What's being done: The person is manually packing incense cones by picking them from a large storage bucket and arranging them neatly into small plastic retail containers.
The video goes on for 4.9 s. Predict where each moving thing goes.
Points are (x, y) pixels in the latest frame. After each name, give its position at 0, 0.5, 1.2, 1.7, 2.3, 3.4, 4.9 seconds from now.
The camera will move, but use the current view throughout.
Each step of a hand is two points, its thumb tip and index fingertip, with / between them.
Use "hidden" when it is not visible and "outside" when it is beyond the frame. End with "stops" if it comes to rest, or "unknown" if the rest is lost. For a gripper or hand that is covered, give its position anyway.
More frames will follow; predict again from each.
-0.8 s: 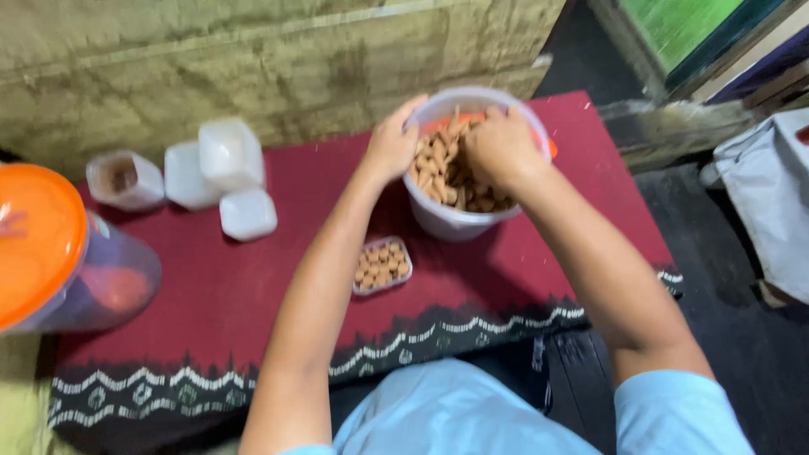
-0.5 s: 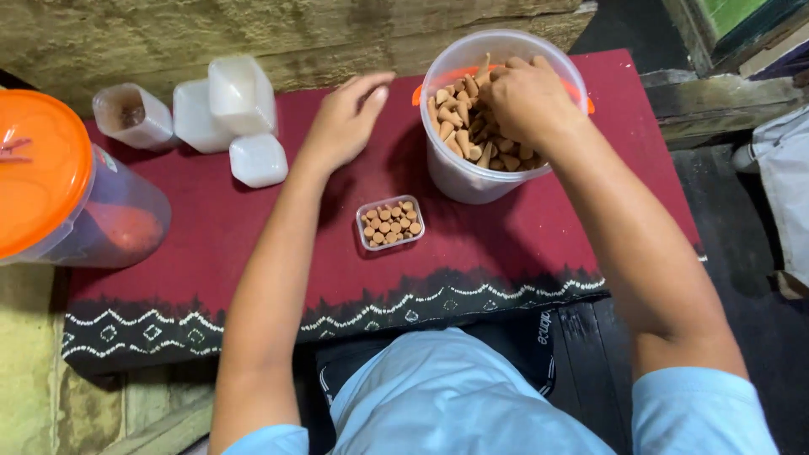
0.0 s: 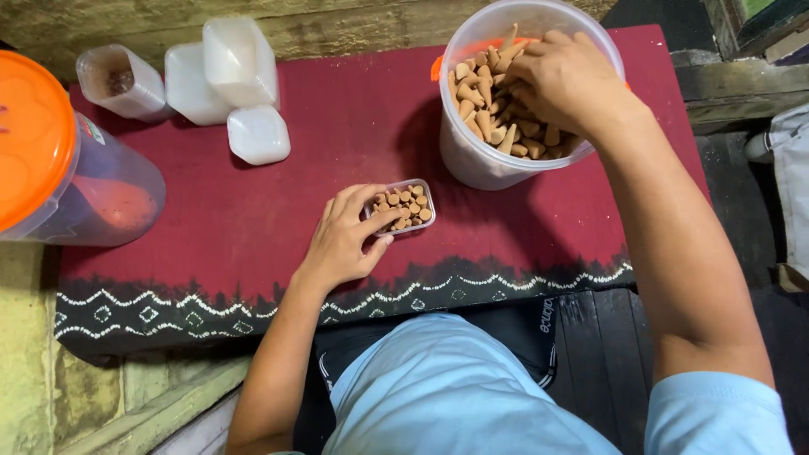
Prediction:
tan incense cone: hidden (515, 99) (407, 216) (410, 219) (407, 221) (413, 221) (413, 221)
left hand: (387, 237)/(400, 215) (392, 236)/(403, 215) (394, 230)/(400, 217) (394, 230)/(399, 218) (394, 230)/(398, 219) (390, 242)/(381, 201) (388, 241)/(387, 201)
right hand: (516, 92)/(514, 79) (520, 111)/(518, 97) (413, 223)/(408, 215) (414, 223)/(415, 220) (409, 225)/(411, 220) (424, 232)/(422, 211) (428, 224)/(413, 222)

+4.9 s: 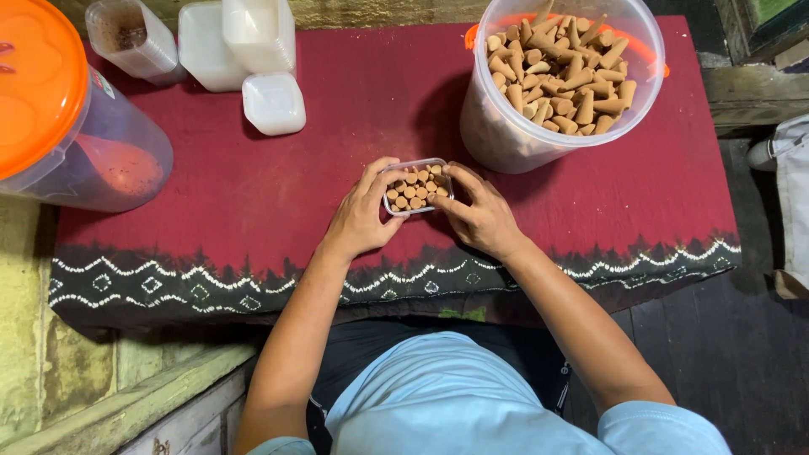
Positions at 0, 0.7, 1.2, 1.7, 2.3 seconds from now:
left hand: (403, 219)/(406, 177) (402, 215)/(413, 191) (403, 218)/(413, 195) (403, 220)/(406, 172) (408, 111)/(423, 92)
right hand: (445, 203)/(431, 199) (446, 203)/(438, 195) (447, 205)/(437, 199) (435, 213)/(446, 160) (686, 110)/(679, 98)

